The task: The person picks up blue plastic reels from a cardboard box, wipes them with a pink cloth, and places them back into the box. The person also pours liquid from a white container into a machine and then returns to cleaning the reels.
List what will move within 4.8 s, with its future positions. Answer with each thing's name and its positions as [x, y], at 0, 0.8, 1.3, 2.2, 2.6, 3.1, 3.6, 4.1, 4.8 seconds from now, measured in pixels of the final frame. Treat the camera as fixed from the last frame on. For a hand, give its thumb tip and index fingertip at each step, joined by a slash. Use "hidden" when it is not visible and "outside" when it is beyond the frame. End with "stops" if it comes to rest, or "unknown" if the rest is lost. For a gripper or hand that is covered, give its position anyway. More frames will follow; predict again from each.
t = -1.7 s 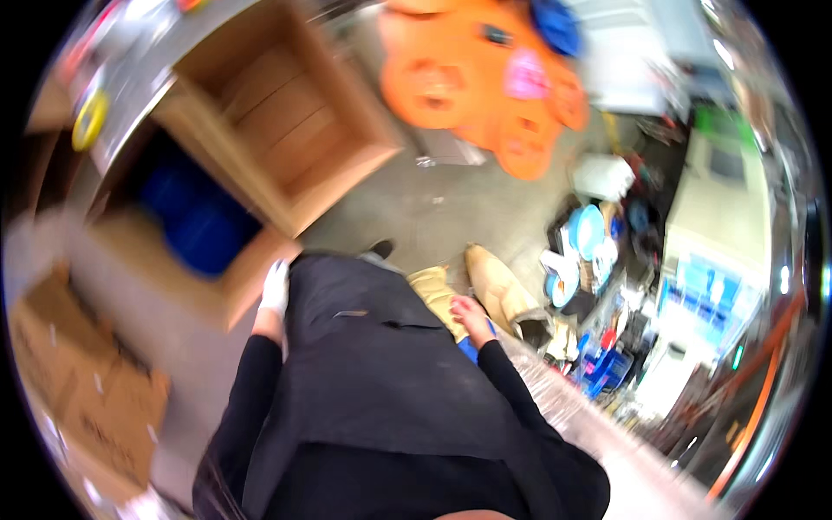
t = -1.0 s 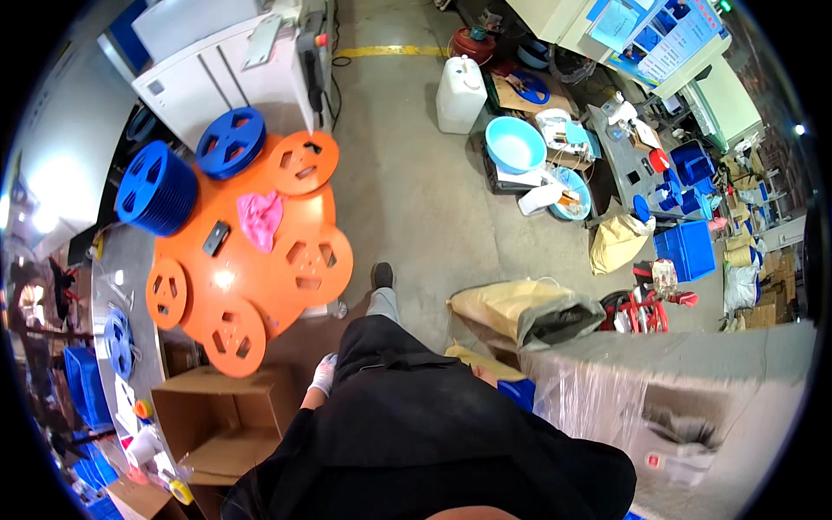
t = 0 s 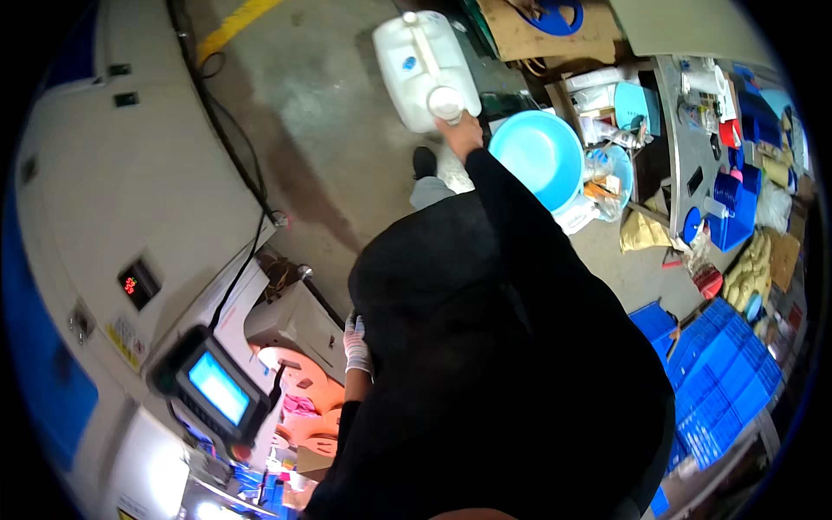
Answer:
white screw cap: [445, 103] [447, 122] [503, 184] [522, 188] stops
translucent inner jug plug: hidden hidden [442, 123] [440, 125] [447, 124] [512, 166] hidden hidden hidden
left hand: [359, 315]/[355, 309] [356, 247]/[358, 245] [348, 247]/[350, 245] [357, 249]/[355, 239] [358, 249]/[356, 238] [360, 251]/[358, 241] [364, 238]/[362, 228] [68, 258]/[34, 262] unknown
right hand: [433, 123]/[464, 111] [438, 125]/[457, 93] [499, 149]/[515, 151] [433, 121]/[446, 93] [437, 122]/[437, 115] [503, 160]/[507, 160] [497, 179]/[512, 175] [494, 70]/[497, 65] unknown

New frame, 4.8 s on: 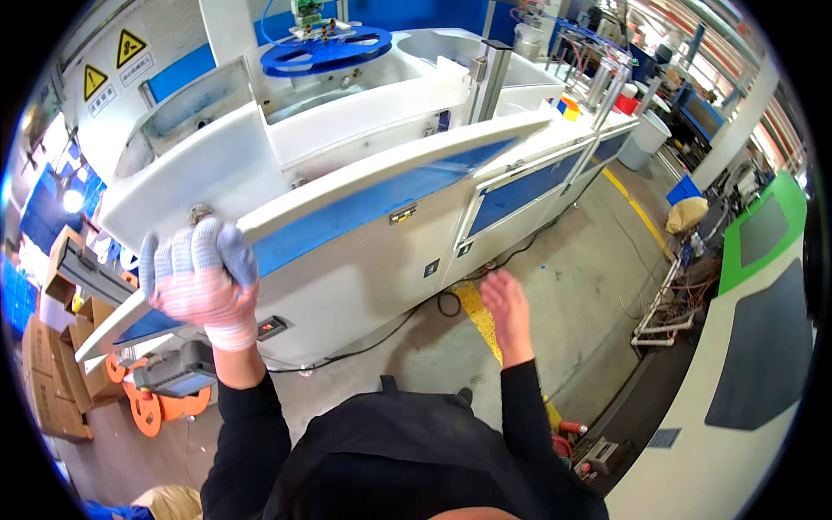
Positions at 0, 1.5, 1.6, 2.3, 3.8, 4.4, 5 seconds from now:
large white plastic jug: [423, 492] [423, 492] [423, 492] [412, 490] [365, 393] [246, 164] [248, 130]
machine door with blue window: [338, 218] [327, 293] stops
left hand: [223, 217]/[217, 222] [504, 462]/[498, 465] [503, 460]/[496, 465] [501, 442]/[500, 441] [378, 468]/[358, 444] outside unknown
right hand: [515, 286]/[500, 278] [459, 452]/[453, 451] [456, 458]/[449, 456] [408, 471]/[412, 469] [549, 343]/[510, 345] [399, 25]/[401, 22] [383, 34]/[392, 45]

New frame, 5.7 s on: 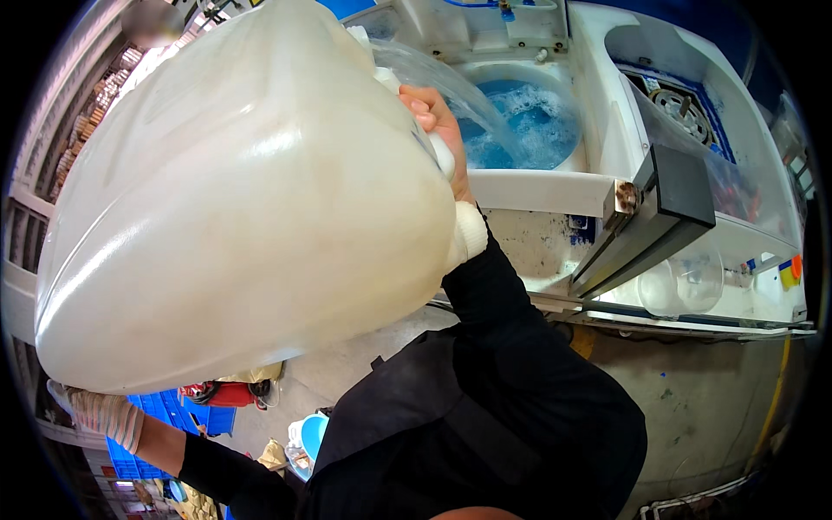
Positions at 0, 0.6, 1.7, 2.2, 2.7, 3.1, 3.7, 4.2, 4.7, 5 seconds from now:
large white plastic jug: [254, 208] [259, 203] [272, 224] [271, 379] [407, 416] [406, 438] [404, 446] stops
white screw cap: [332, 437] [332, 437] [332, 437] [332, 437] [332, 437] [332, 437] [332, 437] [333, 433] [328, 453] [360, 468]
translucent inner jug plug: hidden hidden hidden hidden hidden hidden hidden hidden [338, 449] [364, 462]
left hand: [78, 359]/[64, 354] [53, 347]/[35, 346] [163, 362]/[150, 351] [371, 376]/[379, 369] [525, 492]/[536, 488] [555, 463]/[563, 456] [471, 486]/[478, 483] [412, 432]/[416, 431] [356, 452]/[364, 453] [361, 471]/[377, 466]
right hand: [417, 88]/[430, 112] [425, 92]/[435, 118] [377, 90]/[383, 101] [239, 393]/[243, 385] [394, 419]/[392, 416] [396, 446]/[397, 444] [406, 454]/[409, 448] [340, 430]/[340, 429] [337, 443]/[335, 444] [364, 458]/[360, 457]

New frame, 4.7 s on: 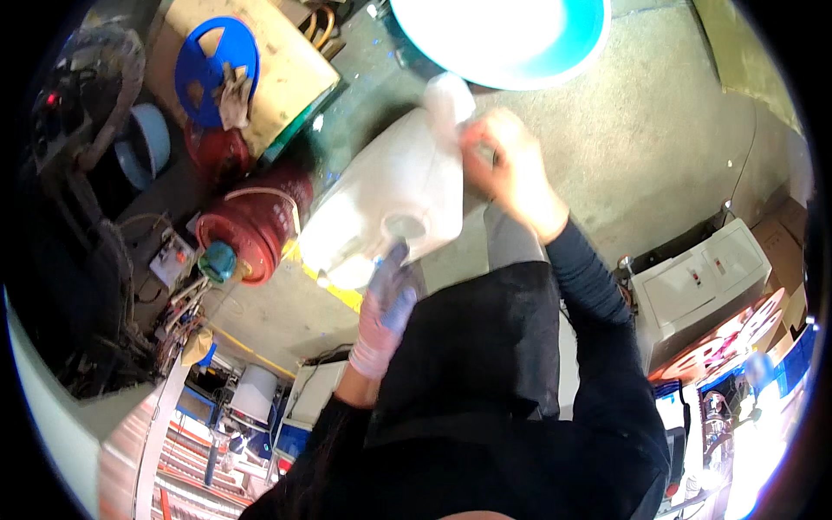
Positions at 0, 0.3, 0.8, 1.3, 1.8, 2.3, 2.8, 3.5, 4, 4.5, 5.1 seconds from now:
white screw cap: [449, 97] [354, 326] [350, 255] [370, 234] [389, 237] [412, 215] hidden hidden hidden hidden hidden
translucent inner jug plug: [446, 130] [369, 313] [410, 217] [410, 218] hidden hidden hidden hidden hidden hidden hidden
left hand: [406, 296]/[397, 253] [344, 315]/[351, 268] [380, 249]/[339, 210] [393, 224]/[345, 195] [409, 230]/[367, 199] [430, 225]/[425, 192] [413, 218]/[415, 190] [651, 238]/[631, 237] unknown
right hand: [469, 149]/[470, 139] [382, 343]/[386, 334] [415, 245]/[408, 238] [408, 241]/[420, 203] [407, 235]/[421, 195] [496, 297]/[534, 277] [457, 333]/[485, 319] [662, 335]/[668, 318] [779, 391]/[791, 365] unknown

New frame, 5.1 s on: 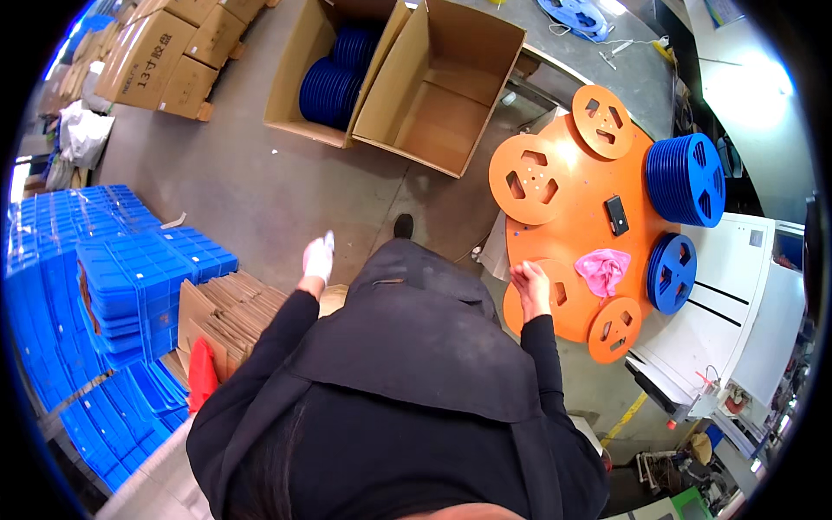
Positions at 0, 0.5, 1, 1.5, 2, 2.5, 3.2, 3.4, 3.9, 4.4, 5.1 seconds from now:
stack of blue plastic reels: [695, 179] [695, 179] [698, 184] [686, 189] [656, 141] [472, 90] [425, 104] [447, 151] [493, 271] [498, 359] [515, 319]
pink cloth: [603, 270] [603, 270] [603, 270] [603, 270] [603, 270] [603, 270] [603, 270] [603, 270] [603, 270] [609, 268] [562, 319]
left hand: [333, 234]/[326, 248] [374, 154]/[361, 144] [395, 176]/[393, 174] [390, 171]/[384, 170] [399, 140]/[400, 145] [349, 52]/[349, 67] [413, 28]/outside [415, 38]/[425, 14] [472, 146]/[489, 138] [590, 271]/[609, 270] [531, 330]/[554, 351]
right hand: [524, 262]/[520, 263] [574, 246]/[585, 253] [675, 136]/[693, 150] [653, 147]/[659, 159] [649, 142]/[649, 139] [552, 111]/[532, 100] [480, 154]/[465, 143] [478, 209]/[466, 189] [501, 368]/[497, 348] [501, 427]/[496, 415] [536, 407]/[532, 388]

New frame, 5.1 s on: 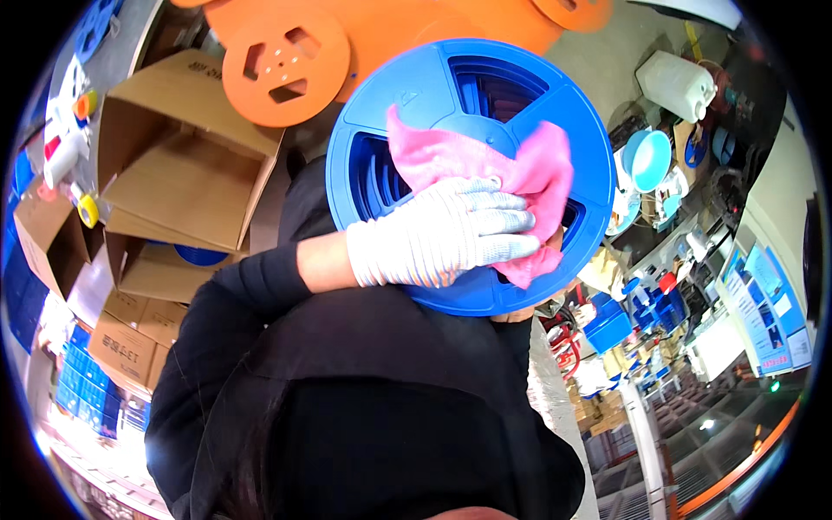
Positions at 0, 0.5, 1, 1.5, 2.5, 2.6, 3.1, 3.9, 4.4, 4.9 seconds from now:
stack of blue plastic reels: [471, 175] [322, 265] [258, 306] [264, 331] [303, 336] [303, 336] [317, 336] [319, 331] [328, 320] [377, 300]
pink cloth: [487, 182] [215, 218] [199, 292] [209, 293] [217, 310] [212, 297] [248, 354] [255, 291] [230, 224] hidden
left hand: [475, 237]/[525, 228] [249, 226]/[253, 200] [233, 302]/[232, 301] [217, 286]/[219, 281] [248, 319]/[254, 317] [241, 305]/[245, 301] [263, 350]/[280, 356] [287, 298]/[294, 292] [224, 211]/[229, 196] [176, 44]/outside
right hand: [580, 276]/[555, 263] [422, 382]/[404, 356] [335, 429]/[328, 403] [336, 442]/[335, 418] [380, 438]/[370, 416] [381, 438]/[371, 416] [391, 439]/[378, 417] [396, 437]/[386, 416] [400, 430]/[396, 410] [440, 422]/[439, 402]

